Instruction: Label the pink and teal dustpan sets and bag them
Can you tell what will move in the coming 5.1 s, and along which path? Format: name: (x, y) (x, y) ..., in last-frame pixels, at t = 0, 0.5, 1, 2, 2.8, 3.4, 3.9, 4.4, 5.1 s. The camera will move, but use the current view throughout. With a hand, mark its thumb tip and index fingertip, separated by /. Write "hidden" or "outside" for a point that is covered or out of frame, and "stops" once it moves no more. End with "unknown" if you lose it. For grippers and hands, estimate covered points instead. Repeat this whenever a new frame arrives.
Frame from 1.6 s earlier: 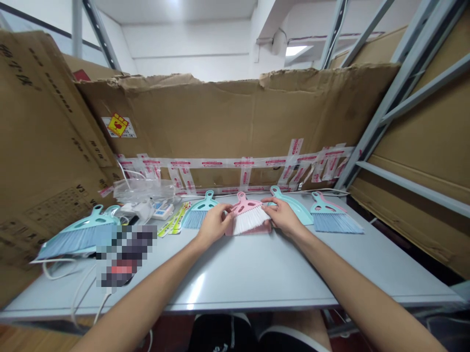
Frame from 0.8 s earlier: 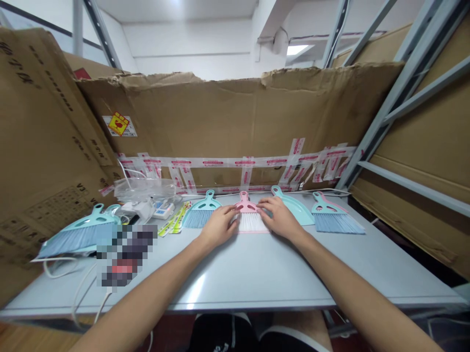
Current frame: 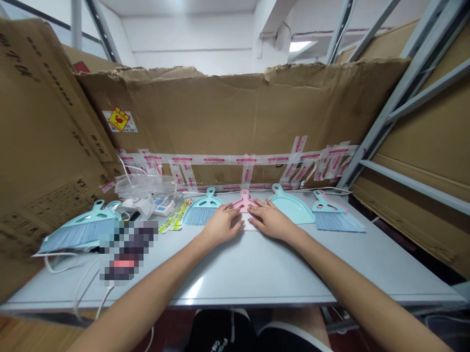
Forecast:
pink brush with white bristles: (247, 210) (244, 208) (245, 210) (245, 210) (246, 220) (246, 218) (248, 219) (250, 212) (249, 221)
pink dustpan: (247, 213) (244, 211) (245, 212) (245, 212) (246, 221) (245, 220) (248, 220) (249, 214) (249, 223)
right hand: (250, 220)/(243, 212) (243, 214)/(240, 204) (243, 217)/(241, 203) (244, 212)/(241, 207) (253, 208)/(248, 203) (252, 212)/(249, 207) (254, 210)/(249, 206) (256, 204)/(254, 204) (254, 208)/(252, 203)

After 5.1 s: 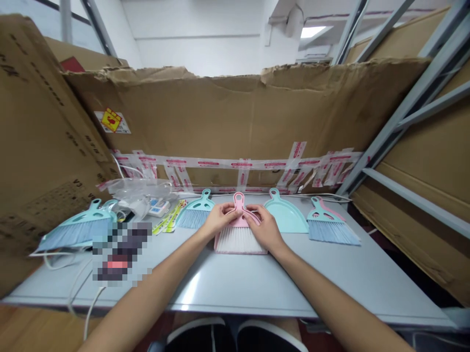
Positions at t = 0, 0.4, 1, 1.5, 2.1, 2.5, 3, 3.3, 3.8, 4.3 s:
pink brush with white bristles: (239, 230) (254, 214) (237, 226) stops
pink dustpan: (239, 232) (242, 229) (239, 219) stops
teal brush with blue bristles: (328, 225) (328, 225) (328, 225) (320, 224) (321, 227) (316, 224) (284, 215) (278, 215) stops
yellow-green paper label: hidden hidden hidden hidden (169, 224) (179, 211) (191, 197) (205, 194) (210, 197) (217, 204)
left hand: (243, 212)/(241, 210) (236, 218)/(239, 202) (232, 210)/(231, 211) (233, 204)/(230, 202) (183, 196)/(183, 200) (181, 213)/(186, 209) (189, 199)/(187, 199) (202, 197)/(205, 189) (208, 200)/(213, 193) (219, 204)/(221, 200)
right hand: (246, 215)/(245, 210) (249, 216)/(242, 207) (266, 197)/(263, 192) (309, 198)/(318, 198) (306, 196)/(308, 197) (301, 190)/(299, 191) (289, 203)/(288, 194) (283, 202)/(280, 201) stops

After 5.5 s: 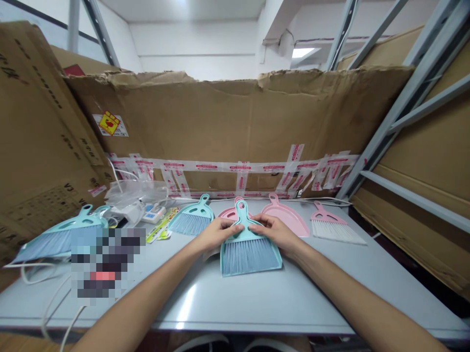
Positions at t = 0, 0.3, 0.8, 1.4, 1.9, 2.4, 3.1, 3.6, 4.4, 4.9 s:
teal brush with blue bristles: (248, 245) (248, 244) (261, 220) (282, 216) (286, 219) (281, 223) (285, 245) (279, 225) (278, 217) (276, 205)
teal dustpan: (249, 248) (249, 246) (261, 224) (283, 220) (286, 221) (282, 225) (286, 245) (279, 227) (280, 218) (280, 211)
pink dustpan: (285, 218) (285, 218) (285, 218) (285, 218) (285, 218) (291, 209) (291, 188) (294, 190) (263, 218) (263, 234)
yellow-green paper label: (211, 252) (211, 254) (217, 216) (204, 197) (173, 203) (170, 211) (163, 227) stops
left hand: (245, 227)/(242, 236) (246, 226)/(240, 237) (222, 205)/(217, 193) (203, 199)/(205, 191) (173, 212)/(173, 209) (197, 208)/(194, 200) (270, 283)/(278, 260) (264, 243)/(265, 227) (246, 218)/(247, 209) (250, 233)/(248, 214)
right hand: (249, 227)/(248, 222) (250, 225)/(249, 221) (267, 206)/(268, 203) (281, 201)/(284, 201) (286, 206)/(286, 204) (284, 202)/(285, 211) (304, 189)/(297, 176) (308, 187)/(302, 177) (271, 207)/(265, 202) (317, 204)/(324, 204)

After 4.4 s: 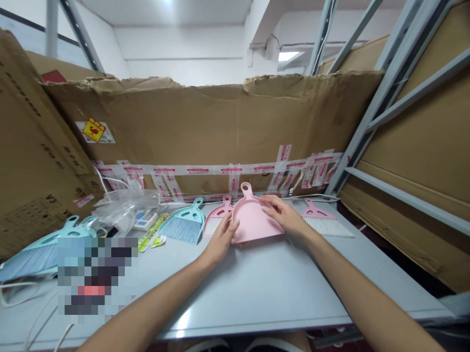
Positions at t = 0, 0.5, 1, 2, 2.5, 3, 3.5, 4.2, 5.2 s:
pink dustpan: (253, 219) (255, 235) (254, 236) (261, 246) (258, 244) (246, 234) (246, 236) (245, 236) (298, 219)
pink brush with white bristles: (323, 221) (315, 221) (316, 230) (265, 252) (259, 246) (246, 235) (246, 237) (245, 237) (297, 218)
left hand: (239, 220)/(240, 211) (244, 234)/(241, 215) (241, 232)/(242, 217) (247, 229)/(251, 221) (249, 232)/(250, 223) (241, 223)/(240, 217) stops
right hand: (263, 207)/(258, 203) (307, 201)/(314, 202) (302, 210)/(309, 215) (256, 221)/(261, 220) (252, 218)/(259, 202) (247, 227)/(248, 220) (246, 227)/(248, 222) (245, 227)/(248, 222) (293, 202)/(294, 203)

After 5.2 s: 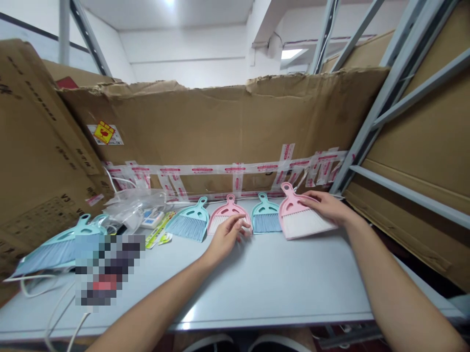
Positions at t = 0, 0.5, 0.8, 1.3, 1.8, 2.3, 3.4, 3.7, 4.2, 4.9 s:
pink dustpan: (302, 217) (311, 215) (316, 215) stops
pink brush with white bristles: (301, 216) (310, 214) (315, 214) stops
left hand: (244, 219)/(247, 217) (247, 235)/(251, 234) (257, 256)/(244, 262) (255, 253)/(244, 262) (256, 254)/(245, 262) (255, 255)/(245, 262) (255, 257)/(244, 262) (216, 226)/(204, 233) (165, 239)/(160, 235) (169, 217)/(177, 211)
right hand: (297, 201)/(298, 202) (314, 201)/(316, 200) (262, 216)/(266, 221) (245, 237)/(253, 245) (246, 238)/(248, 245) (246, 238)/(247, 244) (246, 238)/(249, 246) (245, 243)/(245, 247) stops

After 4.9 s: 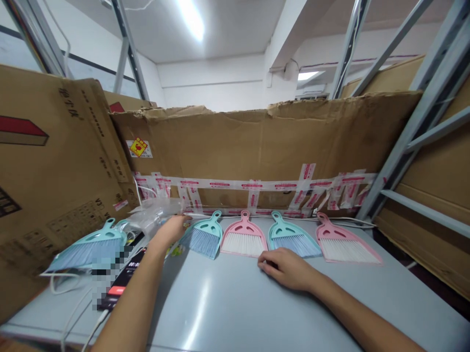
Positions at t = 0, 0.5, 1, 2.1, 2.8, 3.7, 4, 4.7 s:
yellow-green paper label: (177, 244) (181, 242) (189, 214) (264, 237) (254, 254) (249, 254) (248, 252) (248, 244)
yellow-green paper label: hidden hidden (182, 242) (215, 254) (199, 287) stops
left hand: (185, 228)/(192, 222) (187, 219)/(191, 218) (188, 201)/(193, 198) (230, 235)/(233, 233) (241, 253)/(246, 242) (234, 250)/(240, 234) (233, 250)/(240, 234) (233, 241)/(238, 227)
right hand: (261, 265)/(260, 270) (262, 266)/(261, 270) (262, 264)/(262, 269) (270, 236)/(268, 239) (257, 255)/(255, 244) (256, 252)/(261, 247) (259, 250)/(262, 247) (262, 244)/(259, 240)

